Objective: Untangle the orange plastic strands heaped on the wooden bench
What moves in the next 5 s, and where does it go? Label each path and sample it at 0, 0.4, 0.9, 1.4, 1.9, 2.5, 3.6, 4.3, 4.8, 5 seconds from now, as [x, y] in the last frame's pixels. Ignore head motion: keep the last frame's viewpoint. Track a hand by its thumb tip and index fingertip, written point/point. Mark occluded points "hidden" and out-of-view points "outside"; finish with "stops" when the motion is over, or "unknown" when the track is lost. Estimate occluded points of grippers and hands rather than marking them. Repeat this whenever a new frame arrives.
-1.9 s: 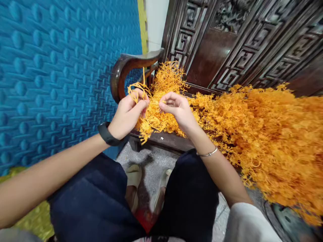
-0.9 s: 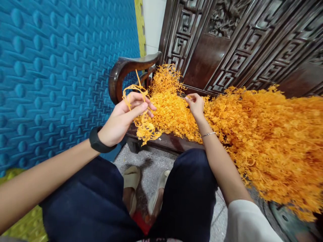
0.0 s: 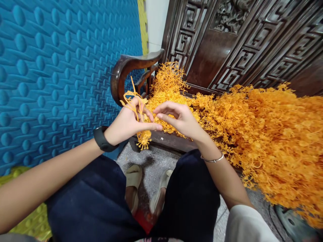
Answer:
tangled orange plastic sprig: [140, 114] [142, 110] [143, 120] [139, 103] [140, 105] [141, 95] [135, 98] [141, 95] [143, 98] [144, 101]
left hand: [162, 129]/[143, 112] [160, 120]/[153, 115] [159, 121]/[152, 123] [157, 111]/[153, 108] [158, 113]/[151, 110] [158, 103]/[149, 101] [143, 92]/[146, 100] [158, 102]/[155, 102] [161, 103]/[157, 113] [160, 106]/[154, 118]
right hand: [158, 116]/[155, 116] [153, 116]/[154, 112] [184, 88]/[185, 92] [187, 98]/[188, 94] [151, 108]/[157, 108] [159, 97]/[160, 97] [153, 102]/[156, 109] [154, 106]/[154, 104] [158, 99]/[161, 101] [174, 91]/[175, 92]

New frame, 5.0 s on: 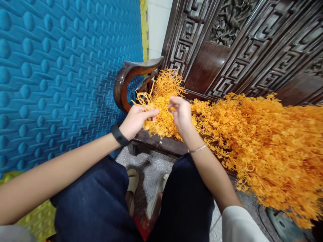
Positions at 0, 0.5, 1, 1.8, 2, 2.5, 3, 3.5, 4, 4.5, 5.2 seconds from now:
tangled orange plastic sprig: [147, 106] [139, 102] [139, 104] [135, 113] [134, 113] [135, 117] [139, 113] [129, 108] [130, 111] [135, 108] [139, 103]
left hand: [162, 111]/[156, 122] [158, 108]/[157, 110] [156, 113]/[152, 109] [151, 110]/[150, 115] [148, 112]/[147, 115] [155, 122]/[153, 122] [153, 114]/[152, 123] [142, 108]/[143, 115] [145, 99]/[147, 108] [152, 104]/[149, 111] [150, 105]/[145, 115]
right hand: [174, 98]/[175, 98] [184, 105]/[186, 103] [167, 105]/[164, 107] [187, 98]/[189, 98] [191, 103]/[192, 102] [178, 105]/[175, 103] [152, 110]/[154, 113] [192, 94]/[191, 97] [177, 104]/[179, 100] [148, 113]/[153, 114] [156, 102]/[160, 105]

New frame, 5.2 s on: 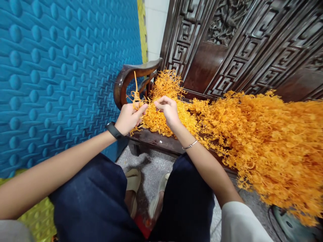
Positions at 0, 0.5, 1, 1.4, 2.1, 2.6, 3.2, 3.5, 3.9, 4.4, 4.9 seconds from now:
tangled orange plastic sprig: [137, 104] [144, 103] [140, 115] [139, 106] [142, 106] [141, 105] [143, 107] [143, 99] [142, 94] [133, 99] [135, 99]
left hand: [147, 105]/[143, 114] [157, 110]/[150, 118] [152, 105]/[152, 117] [144, 92]/[157, 102] [158, 108]/[154, 112] [156, 109]/[151, 114] [163, 113]/[158, 116] [165, 106]/[159, 110] [163, 98]/[160, 103] [155, 101]/[156, 105] [149, 93]/[158, 94]
right hand: [153, 102]/[157, 105] [175, 92]/[179, 96] [179, 101]/[179, 95] [156, 107]/[158, 116] [157, 112]/[161, 109] [161, 106]/[167, 107] [158, 107]/[163, 108] [162, 99]/[166, 102] [164, 90]/[166, 95] [182, 99]/[186, 98] [169, 93]/[163, 103]

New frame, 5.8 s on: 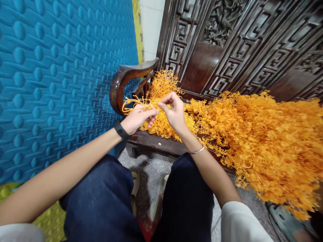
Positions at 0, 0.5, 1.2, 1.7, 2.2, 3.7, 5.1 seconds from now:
tangled orange plastic sprig: [140, 105] [134, 107] [137, 110] [125, 112] [127, 117] hidden [162, 76]
left hand: [160, 112]/[156, 117] [158, 110]/[159, 117] [150, 99]/[162, 97] [141, 90]/[157, 101] [157, 117]/[163, 112] unknown
right hand: [155, 100]/[159, 103] [181, 100]/[185, 99] [151, 109]/[151, 117] [141, 123]/[149, 133] [169, 110]/[172, 111] [178, 106]/[178, 108] [189, 77]/[188, 74]

